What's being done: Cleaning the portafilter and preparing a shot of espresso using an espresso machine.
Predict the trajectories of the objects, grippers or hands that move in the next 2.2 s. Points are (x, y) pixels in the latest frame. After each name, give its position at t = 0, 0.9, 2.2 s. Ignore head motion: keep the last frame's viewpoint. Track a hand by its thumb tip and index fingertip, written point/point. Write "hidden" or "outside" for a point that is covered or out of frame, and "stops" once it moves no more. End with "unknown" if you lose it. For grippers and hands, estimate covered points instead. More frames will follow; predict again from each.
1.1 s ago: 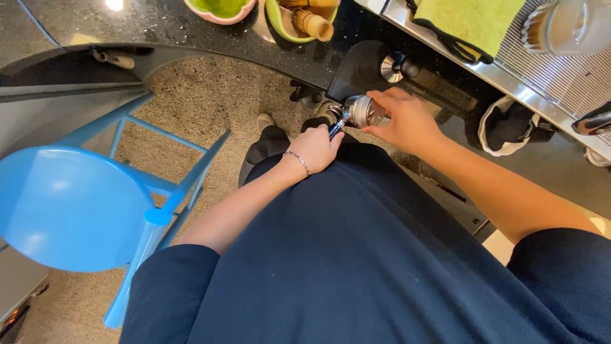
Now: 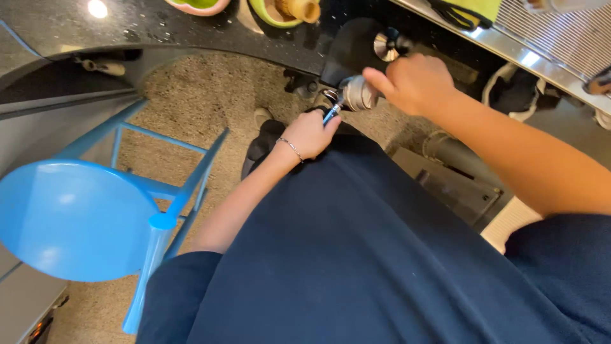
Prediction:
round silver coffee distributor: (361, 93) (365, 92) (366, 56)
right hand: (376, 97)/(391, 89) (379, 117)/(365, 89) (379, 72)/(360, 49)

